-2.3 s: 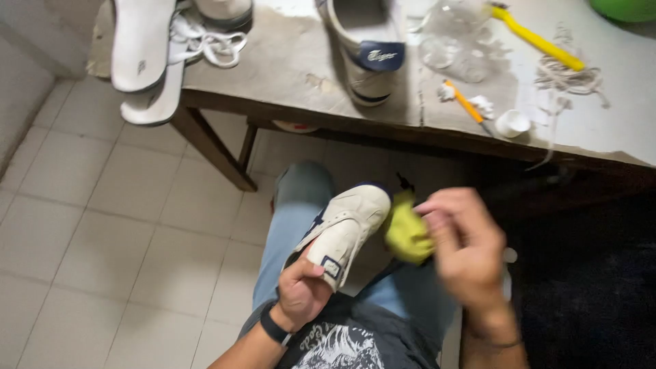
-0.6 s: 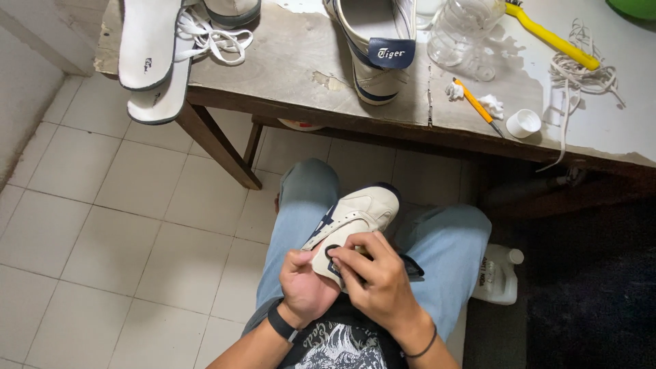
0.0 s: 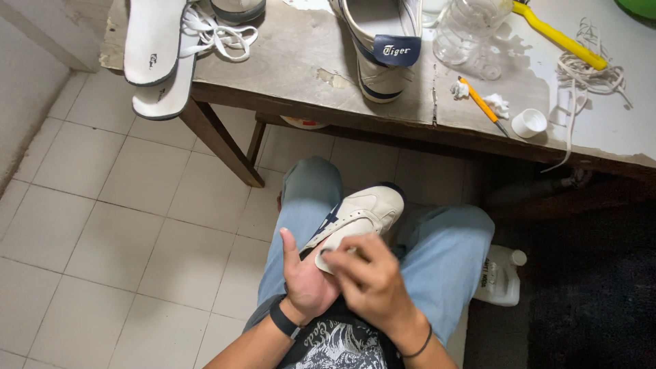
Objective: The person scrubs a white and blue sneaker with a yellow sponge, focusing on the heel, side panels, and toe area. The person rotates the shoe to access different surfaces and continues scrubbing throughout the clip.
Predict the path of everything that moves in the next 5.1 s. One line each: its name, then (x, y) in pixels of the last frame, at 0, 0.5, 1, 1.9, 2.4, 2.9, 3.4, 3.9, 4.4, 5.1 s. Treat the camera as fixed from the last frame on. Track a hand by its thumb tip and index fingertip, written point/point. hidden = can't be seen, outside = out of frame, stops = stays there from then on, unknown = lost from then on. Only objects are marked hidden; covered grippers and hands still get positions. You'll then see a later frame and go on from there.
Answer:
white and blue sneaker: (351, 223) (348, 228) (346, 225) (346, 226) (343, 225) (339, 217) (338, 219) (336, 220) (340, 222) (339, 216)
small black brush: (330, 257) (353, 238) (347, 240) (370, 234) (367, 242) (361, 243) (363, 243) (360, 229) (362, 243) (359, 248)
left hand: (280, 228)/(360, 214) (276, 232)/(357, 214) (277, 233)/(352, 211) (331, 258)/(347, 224) (345, 277)/(332, 287) (325, 258)/(345, 214) (331, 268)/(338, 256) (331, 269)/(346, 238) (333, 271)/(324, 274) (329, 263)/(349, 233)
right hand: (337, 261)/(327, 258) (353, 238)/(353, 238) (346, 242)/(347, 243) (369, 228)/(367, 223) (366, 238)/(367, 236) (356, 235)/(357, 228) (359, 232)/(358, 232) (356, 222)/(353, 217) (360, 234)/(359, 233) (357, 238)/(355, 238)

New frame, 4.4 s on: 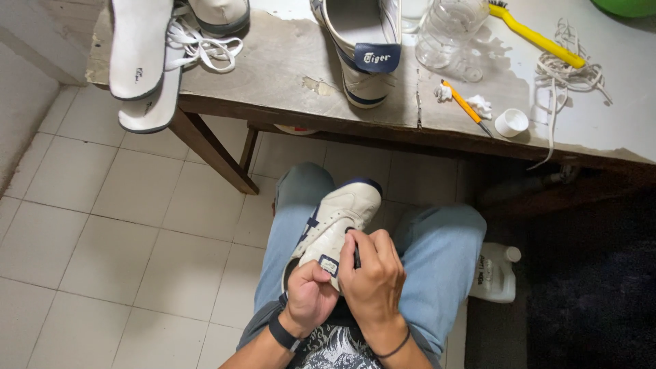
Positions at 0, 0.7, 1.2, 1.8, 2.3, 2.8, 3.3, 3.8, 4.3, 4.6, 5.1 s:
white and blue sneaker: (334, 225) (331, 220) (325, 215) (329, 218) (322, 212) (334, 217) stops
small black brush: (355, 246) (351, 251) (341, 267) (344, 257) (326, 275) (303, 259) (299, 261) (326, 247) (337, 267) (342, 251) (349, 240)
left hand: (328, 275)/(319, 279) (323, 268)/(342, 237) (306, 257)/(329, 212) (312, 257)/(334, 216) (303, 247)/(331, 215) (295, 240)/(333, 232) (272, 241)/(333, 249) (254, 247)/(327, 214) (318, 276)/(334, 234) (318, 274)/(333, 231) (309, 261)/(337, 223)
right hand: (352, 237)/(351, 236) (349, 241)/(347, 241) (333, 255)/(328, 250) (337, 245)/(337, 245) (320, 270)/(319, 266) (308, 262)/(304, 261) (306, 261)/(301, 262) (326, 246)/(323, 244) (332, 262)/(330, 257) (338, 245)/(336, 241) (346, 234)/(343, 230)

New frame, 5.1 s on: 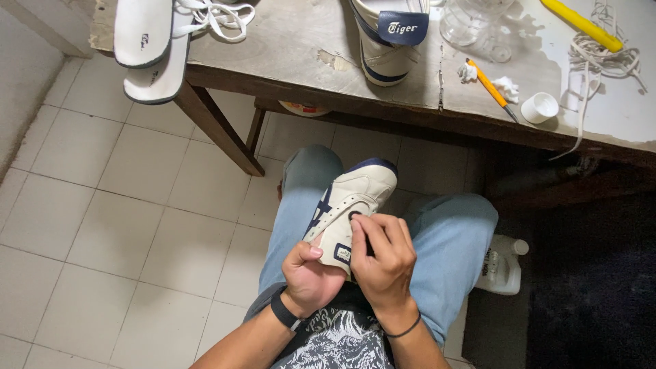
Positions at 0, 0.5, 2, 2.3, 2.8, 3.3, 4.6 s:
small black brush: (361, 228) (342, 231) (368, 212) (369, 211) (348, 232) (348, 230) (328, 254)
left hand: (318, 247)/(348, 209) (297, 224)/(352, 202) (284, 224)/(359, 204) (284, 224)/(360, 206) (283, 223)/(355, 202) (283, 221)/(355, 199) (270, 216)/(347, 195)
right hand: (358, 221)/(356, 218) (342, 230)/(342, 229) (368, 212)/(367, 208) (371, 210)/(368, 208) (348, 234)/(350, 233) (355, 234)/(348, 232) (331, 257)/(329, 256)

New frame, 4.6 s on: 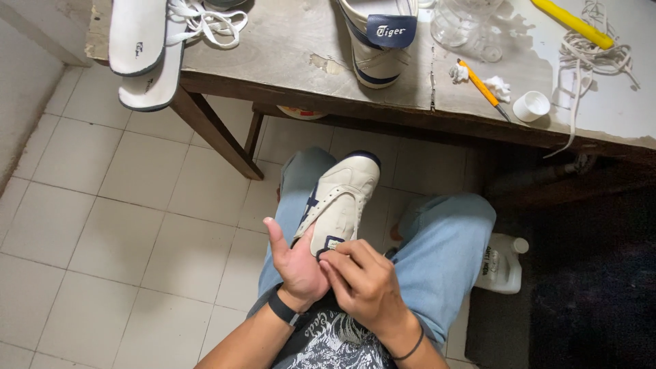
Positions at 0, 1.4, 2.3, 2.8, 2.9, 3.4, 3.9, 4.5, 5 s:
small black brush: (324, 256) (326, 262) (343, 241) (340, 250) (343, 248) (344, 240) (345, 247) (340, 219) (357, 223)
left hand: (266, 220)/(343, 197) (309, 244)/(328, 218) (319, 254)/(334, 225) (314, 251)/(336, 212) (318, 251)/(336, 219) (320, 250)/(339, 213) (320, 253)/(342, 221) (329, 256)/(340, 233) (328, 256)/(345, 222)
right hand: (327, 259)/(325, 258) (324, 257)/(324, 255) (339, 230)/(336, 230) (335, 242)/(333, 241) (338, 238)/(336, 240) (340, 235)/(338, 233) (340, 238)/(338, 239) (337, 217)/(337, 219) (354, 215)/(351, 214)

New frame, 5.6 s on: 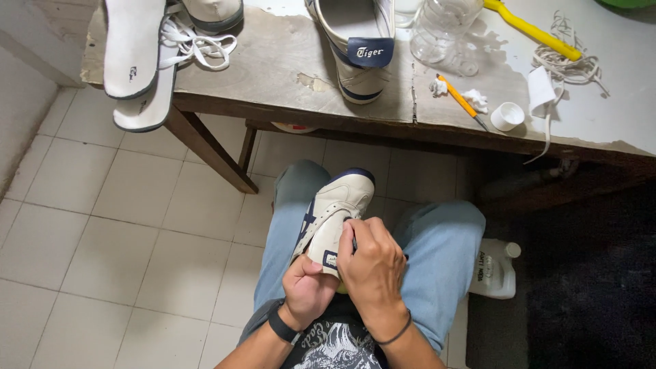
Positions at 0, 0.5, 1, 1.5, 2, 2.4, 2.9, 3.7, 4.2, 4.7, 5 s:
white and blue sneaker: (331, 218) (331, 217) (328, 215) (328, 215) (326, 214) (327, 215) (317, 205) (316, 209) (324, 211) (332, 216) (333, 216)
small black brush: (352, 235) (356, 237) (350, 257) (346, 260) (342, 251) (348, 231) (337, 258) (330, 264) (320, 268) (337, 241) (326, 236)
left hand: (321, 263)/(337, 229) (324, 266)/(338, 232) (317, 262)/(333, 229) (308, 261)/(329, 219) (305, 258)/(325, 216) (311, 262)/(331, 218) (292, 243)/(318, 204) (290, 243)/(319, 202) (300, 248)/(335, 217) (315, 267)/(331, 238) (316, 265)/(326, 236)
right hand: (349, 228)/(350, 229) (355, 226)/(352, 225) (345, 248)/(342, 247) (339, 249)/(336, 248) (336, 240)/(334, 240) (345, 221)/(340, 221) (332, 247)/(329, 246) (325, 256)/(323, 255) (315, 262)/(314, 260) (335, 230)/(331, 231) (325, 234)/(326, 238)

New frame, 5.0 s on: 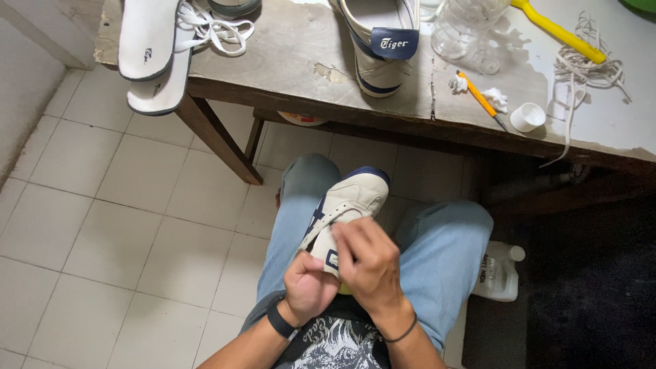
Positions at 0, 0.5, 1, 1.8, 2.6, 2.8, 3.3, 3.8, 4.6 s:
white and blue sneaker: (342, 211) (349, 214) (351, 215) (342, 216) (343, 219) (336, 212) (337, 215) (337, 213) (329, 219)
small black brush: (337, 232) (318, 252) (310, 251) (359, 228) (362, 241) (351, 262) (361, 239) (350, 271) (355, 267)
left hand: (324, 260)/(335, 231) (284, 230)/(361, 226) (286, 229)/(359, 232) (272, 241)/(354, 215) (277, 244)/(351, 213) (269, 239)/(342, 204) (277, 244)/(345, 213) (269, 235)/(342, 203) (248, 250)/(326, 200)
right hand: (337, 229)/(337, 233) (326, 253)/(322, 252) (323, 258)/(317, 258) (356, 221)/(354, 220) (361, 230)/(358, 231) (346, 251)/(345, 251) (357, 227)/(356, 224) (344, 259)/(343, 262) (355, 272)/(352, 280)

